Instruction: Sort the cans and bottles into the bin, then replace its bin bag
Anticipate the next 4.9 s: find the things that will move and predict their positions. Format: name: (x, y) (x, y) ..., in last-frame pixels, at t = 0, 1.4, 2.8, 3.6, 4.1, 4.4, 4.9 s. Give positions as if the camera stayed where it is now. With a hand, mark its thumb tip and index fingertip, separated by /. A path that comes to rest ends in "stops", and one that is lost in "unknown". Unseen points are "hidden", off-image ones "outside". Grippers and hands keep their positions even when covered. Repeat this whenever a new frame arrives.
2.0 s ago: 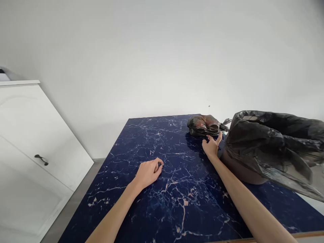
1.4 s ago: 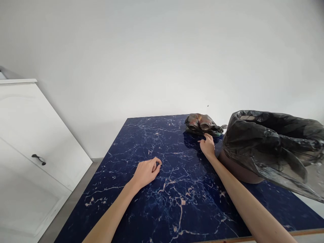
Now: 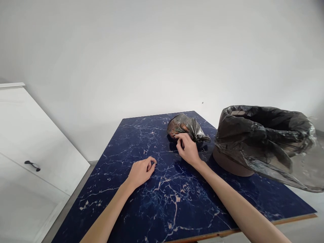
small black plastic bag: (185, 128) (172, 135) (159, 143) (159, 141) (160, 142) stops
left hand: (154, 164)/(156, 165) (157, 166)/(155, 164) (150, 159)/(151, 156) (148, 154)/(146, 154) (152, 159)/(150, 158) (150, 158)/(148, 160) (152, 157)/(149, 161)
right hand: (176, 142)/(175, 136) (168, 150)/(167, 142) (160, 163)/(165, 162) (162, 156)/(162, 155) (161, 159)/(161, 156) (165, 153)/(166, 152) (172, 144)/(174, 145)

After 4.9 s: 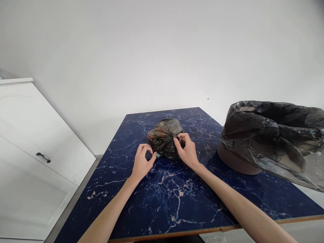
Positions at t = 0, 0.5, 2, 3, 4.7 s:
small black plastic bag: (165, 138) (166, 142) (163, 146) (164, 150) (160, 155)
left hand: (155, 152)/(152, 156) (151, 149)/(148, 146) (134, 146)/(127, 141) (145, 149)/(152, 148) (141, 144)/(140, 139)
right hand: (175, 139)/(177, 140) (175, 140)/(178, 142) (190, 131)/(191, 130) (184, 136)/(185, 135) (183, 137)/(184, 136)

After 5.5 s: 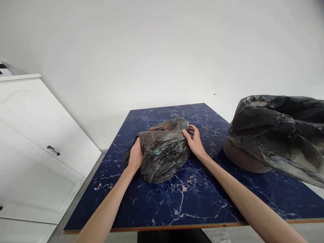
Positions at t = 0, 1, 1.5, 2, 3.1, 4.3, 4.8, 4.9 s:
small black plastic bag: (164, 150) (161, 150) (160, 150) (162, 150) (165, 154) (156, 169) (165, 158) (170, 155)
orange soda can: hidden (110, 133) (109, 140) stops
left hand: (150, 145)/(147, 135) (108, 133)/(95, 130) (114, 134)/(104, 132) (115, 135)/(104, 133) (151, 148)/(149, 140) unknown
right hand: (185, 131)/(188, 125) (187, 131)/(189, 127) (189, 130)/(190, 127) (190, 130)/(192, 128) (188, 130)/(189, 128) (177, 139)/(178, 141) (191, 129)/(190, 130) (196, 128)/(195, 128)

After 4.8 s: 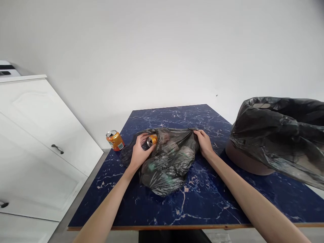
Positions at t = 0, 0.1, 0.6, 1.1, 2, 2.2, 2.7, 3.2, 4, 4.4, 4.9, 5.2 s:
small black plastic bag: (167, 159) (171, 155) (176, 147) (175, 147) (175, 147) (177, 147) (177, 147) (177, 148) (179, 151) (179, 153) (175, 154) (174, 154)
orange soda can: (151, 141) (155, 139) (131, 136) stops
left hand: (155, 143)/(149, 134) (156, 143)/(147, 133) (117, 135)/(116, 129) (136, 134)/(122, 127) (140, 138)/(136, 133) (153, 144)/(152, 141) (147, 143)/(144, 138) (148, 142)/(145, 138) (168, 159)/(164, 152) (169, 156)/(166, 151) (149, 142)/(159, 143) (161, 147)/(161, 145)
right hand: (193, 130)/(192, 131) (198, 129)/(198, 129) (207, 127)/(207, 127) (206, 128)/(206, 129) (206, 127)/(205, 128) (207, 127)/(207, 127) (209, 127)/(209, 127) unknown

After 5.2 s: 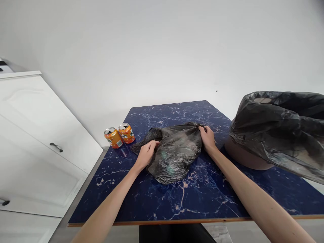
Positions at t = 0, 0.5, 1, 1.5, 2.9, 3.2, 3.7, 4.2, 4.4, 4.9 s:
small black plastic bag: (173, 151) (174, 152) (179, 153) (178, 154) (177, 157) (177, 157) (177, 157) (177, 157) (176, 157) (169, 158)
clear plastic bottle with teal cap: hidden hidden hidden hidden hidden hidden hidden hidden (169, 170) (118, 175)
left hand: (160, 144)/(159, 142) (160, 145)/(158, 141) (172, 160)/(171, 145) (165, 152)/(168, 142) (174, 178)/(169, 172) (172, 178)/(170, 168) (174, 176)/(172, 163) (167, 179)/(169, 173) (164, 179)/(166, 173) (99, 176)/(93, 173)

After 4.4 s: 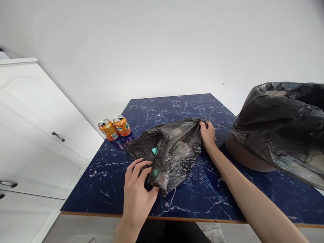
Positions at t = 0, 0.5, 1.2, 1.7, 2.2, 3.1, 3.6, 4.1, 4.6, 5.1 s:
small black plastic bag: (172, 153) (164, 153) (160, 155) (164, 155) (167, 154) (165, 155) (162, 154) stops
clear plastic bottle with teal cap: (161, 167) (93, 175) (91, 138) (78, 127) stops
clear plastic bottle with teal cap: (155, 151) (155, 151) (155, 151) (155, 151) (155, 151) (114, 141) (104, 135) (111, 130) stops
left hand: (154, 176)/(156, 171) (73, 175)/(70, 170) (77, 121)/(72, 118) (82, 127)/(56, 117) (155, 156)/(155, 147) (89, 126)/(86, 124) (94, 120)/(89, 113) (99, 117)/(95, 114) (112, 118)/(94, 106) (122, 130)/(113, 119)

